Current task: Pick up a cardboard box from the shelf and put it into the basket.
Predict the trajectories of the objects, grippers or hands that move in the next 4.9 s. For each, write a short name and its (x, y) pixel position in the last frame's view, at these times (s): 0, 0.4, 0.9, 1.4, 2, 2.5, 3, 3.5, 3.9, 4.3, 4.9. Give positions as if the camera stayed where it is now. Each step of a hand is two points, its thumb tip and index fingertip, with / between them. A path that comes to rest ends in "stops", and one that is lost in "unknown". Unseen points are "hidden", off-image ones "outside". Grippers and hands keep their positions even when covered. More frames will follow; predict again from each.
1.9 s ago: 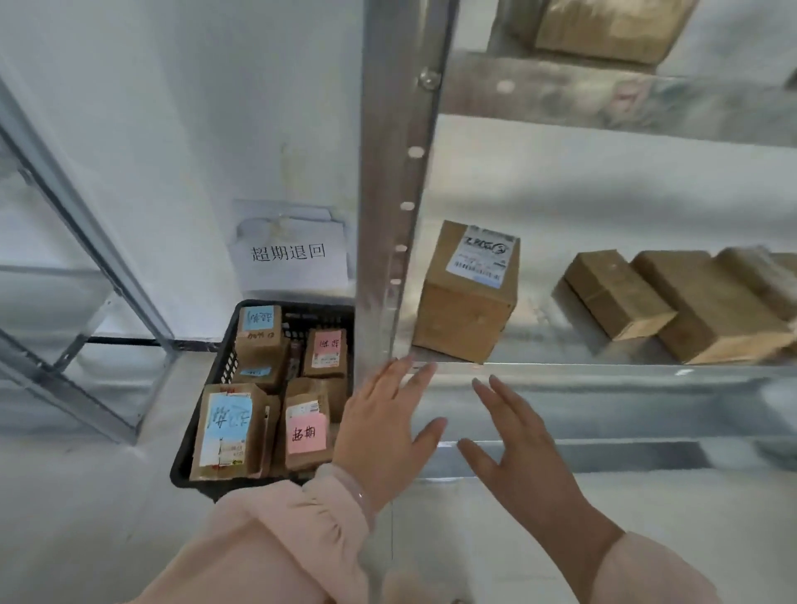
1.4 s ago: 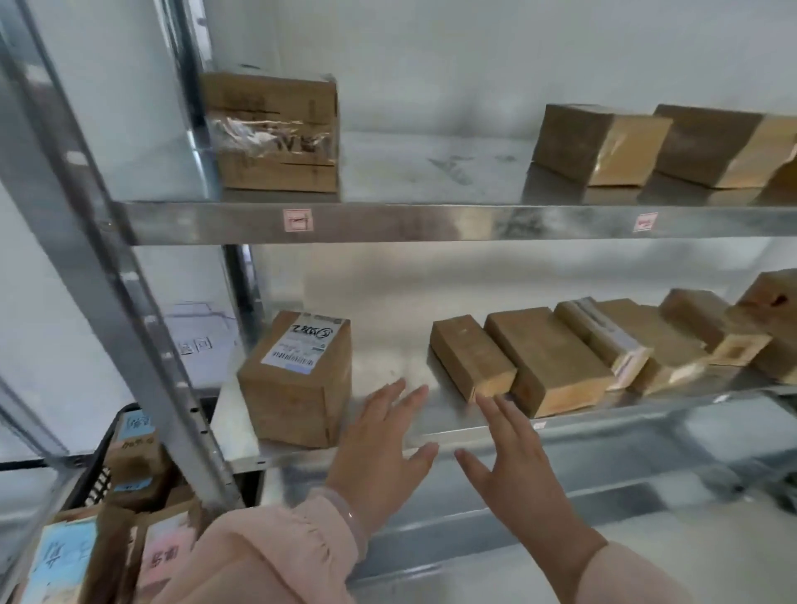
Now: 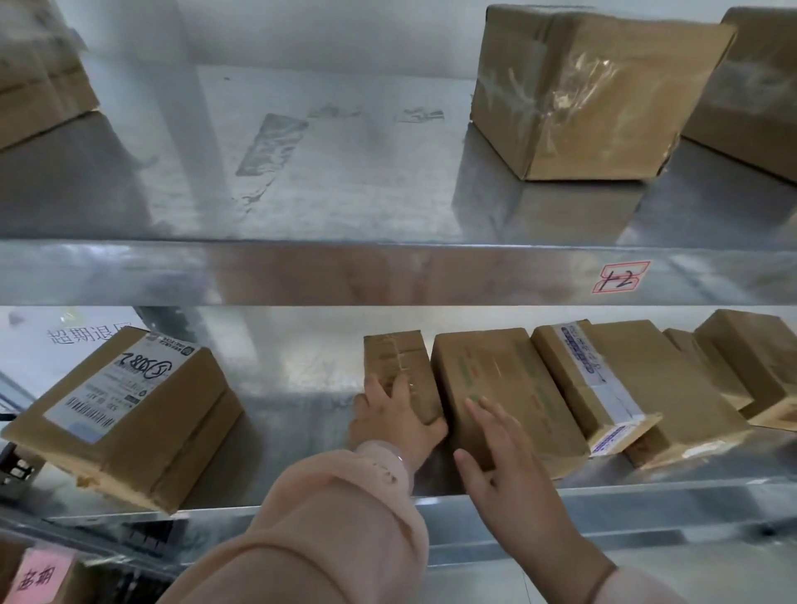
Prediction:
small cardboard box with white label marked 5282: (401, 371) (379, 381) (371, 397) (336, 423) stops
flat cardboard box with green print and blue note: (508, 396) (508, 396) (508, 396) (508, 396) (480, 414) (480, 379) (478, 382) (413, 415) (301, 520) outside outside
left hand: (443, 420)/(407, 381) (405, 432)/(379, 380) (324, 416)/(334, 396) (325, 449)/(317, 424) (471, 452)/(440, 399) (481, 434)/(431, 380) (482, 432)/(475, 407) (341, 457)/(342, 417) outside/(218, 526) outside outside
right hand: (458, 448)/(465, 395) (435, 434)/(441, 384) (370, 434)/(387, 385) (466, 420)/(469, 374) (514, 454)/(538, 414) (543, 431)/(563, 388) (542, 450)/(547, 395) (458, 467)/(479, 414) outside/(346, 531) outside outside

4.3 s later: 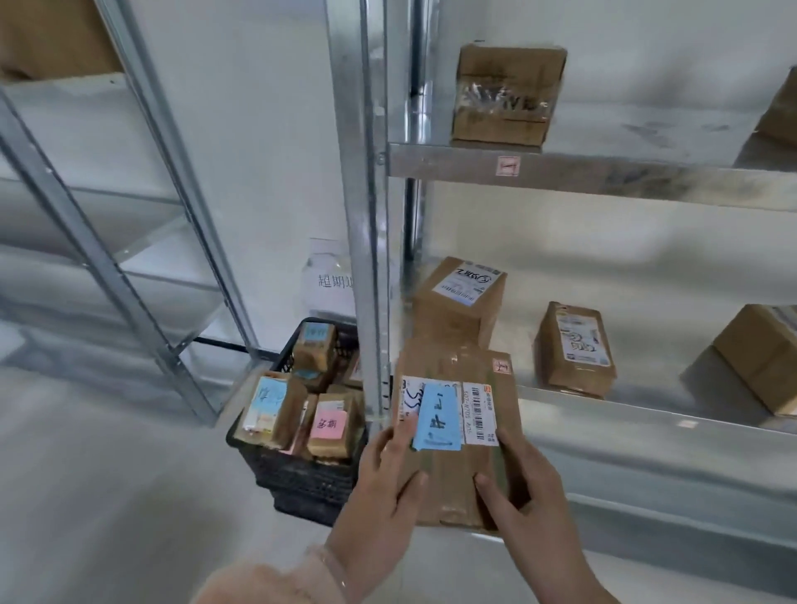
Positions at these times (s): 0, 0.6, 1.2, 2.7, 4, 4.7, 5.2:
flat cardboard box with green print and blue note: (456, 433) (294, 399) (277, 327) (285, 302) hidden hidden hidden
cardboard box with white and purple tape: (762, 355) (762, 355) (762, 355) (762, 355) (762, 355) (775, 361) (745, 344)
left hand: (424, 466)/(418, 412) (270, 433)/(276, 405) (261, 351)/(251, 324) (284, 338)/(288, 308) (730, 395)/(745, 350) (793, 357)/(788, 322) outside/(777, 325)
right hand: (478, 482)/(491, 427) (315, 426)/(329, 383) (288, 346)/(303, 321) (285, 351)/(309, 316) (749, 427)/outside outside outside

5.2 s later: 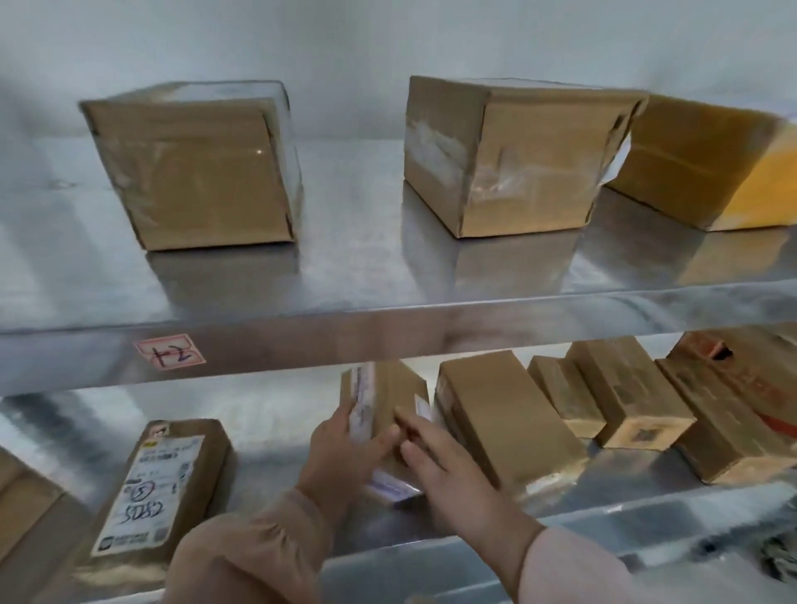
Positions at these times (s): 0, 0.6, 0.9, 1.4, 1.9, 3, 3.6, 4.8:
cardboard box with white and purple tape: (385, 423) (343, 438) (345, 446) (339, 438) stops
plain cardboard box with blue note: (508, 423) (508, 423) (508, 423) (492, 434) (489, 417) (478, 419) (288, 462) outside
left hand: (397, 427)/(382, 412) (313, 449)/(325, 443) (320, 445)/(302, 423) (473, 461)/(453, 411) (482, 429)/(450, 393) (466, 414)/(446, 400) (213, 522)/(206, 468) outside
right hand: (400, 442)/(393, 411) (373, 462)/(377, 420) (436, 418)/(437, 390) (513, 455)/(545, 414) (550, 427)/(546, 405) (496, 432)/(494, 389) (293, 511)/(315, 419) outside

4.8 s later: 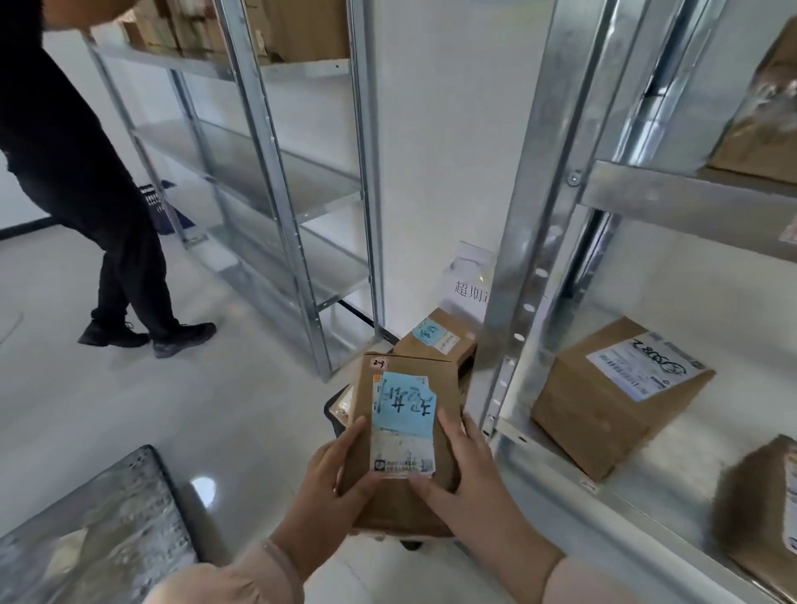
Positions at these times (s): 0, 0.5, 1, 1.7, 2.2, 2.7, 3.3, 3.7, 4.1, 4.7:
plain cardboard box with blue note: (405, 442) (385, 336) (432, 316) (435, 323) (428, 330) (428, 330) hidden hidden hidden hidden
left hand: (380, 470)/(366, 419) (366, 350)/(358, 317) (412, 314)/(418, 294) (418, 323)/(424, 301) (403, 333)/(419, 307) (534, 537)/(587, 482) unknown
right hand: (410, 471)/(444, 402) (391, 372)/(419, 331) (418, 319)/(452, 305) (417, 327)/(449, 314) (394, 349)/(429, 323) (514, 569)/(620, 556) unknown

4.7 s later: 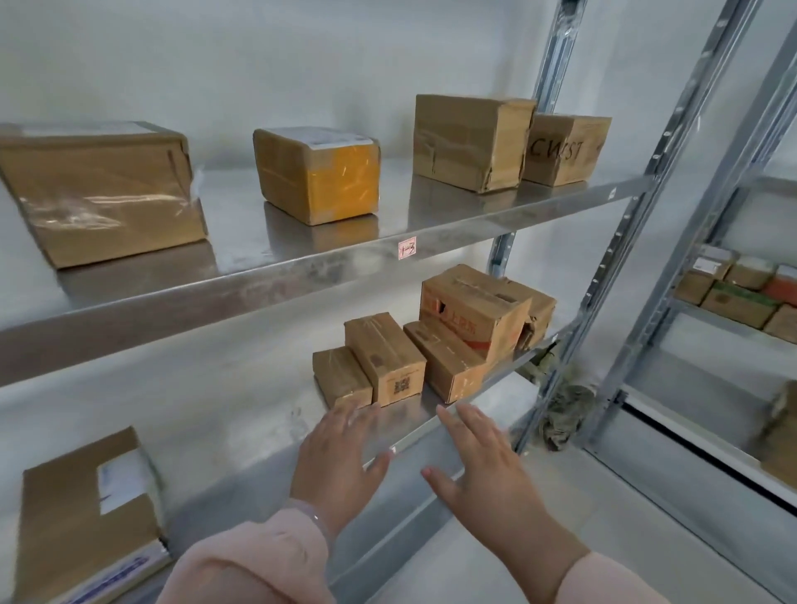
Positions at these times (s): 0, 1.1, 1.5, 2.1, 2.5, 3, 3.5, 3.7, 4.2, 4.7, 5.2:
tiny cardboard box with label marked 3753: (341, 377) (318, 391) (309, 390) (280, 433) stops
cardboard box with QR code and blue note: (385, 356) (385, 356) (385, 356) (385, 356) (362, 370) (360, 367) (374, 366) (375, 360) (347, 360) (289, 492) hidden
left hand: (389, 449)/(381, 405) (347, 403)/(329, 382) (291, 384)/(296, 380) (281, 424)/(269, 411) (368, 384)/(346, 361) (376, 348)/(340, 358) (350, 371)/(357, 363) (360, 362)/(349, 353) (349, 376)/(321, 358) (305, 527)/(276, 500) unknown
right hand: (422, 463)/(440, 399) (366, 376)/(360, 344) (322, 401)/(310, 377) (375, 353)/(384, 322) (374, 378)/(381, 347) (380, 350)/(369, 341) (395, 341)/(393, 335) (388, 360)/(391, 332) (371, 375)/(365, 340) (327, 514)/(313, 456) unknown

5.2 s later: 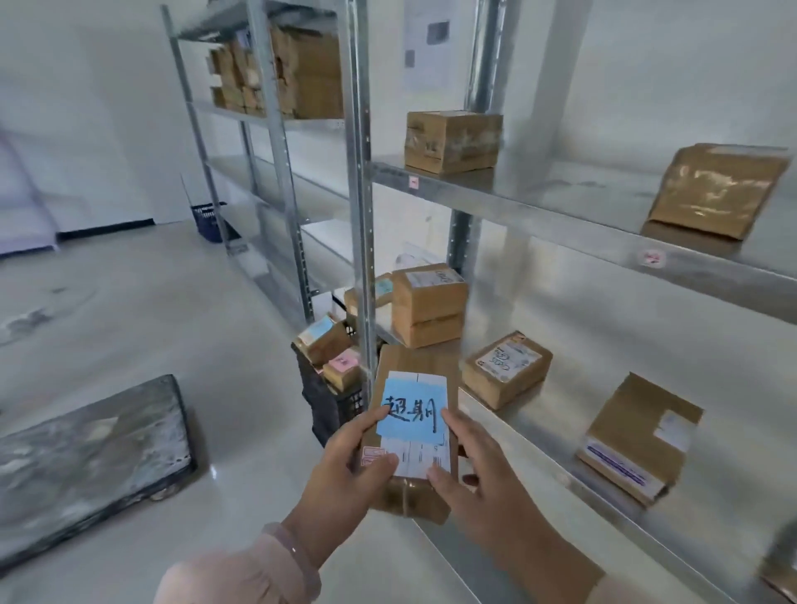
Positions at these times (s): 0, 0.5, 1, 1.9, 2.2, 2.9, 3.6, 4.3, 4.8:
cardboard box with QR code and blue note: (412, 430) (289, 360) (301, 322) (351, 346) (347, 348) (347, 348) hidden hidden hidden
left hand: (394, 454)/(395, 416) (278, 387)/(280, 361) (288, 335)/(292, 316) (336, 347)/(347, 339) (336, 336)/(348, 325) (405, 434)/(449, 394) outside outside outside
right hand: (425, 461)/(441, 414) (309, 376)/(324, 341) (325, 326)/(338, 311) (333, 333)/(353, 325) (335, 334)/(359, 324) (372, 461)/(437, 442) unknown

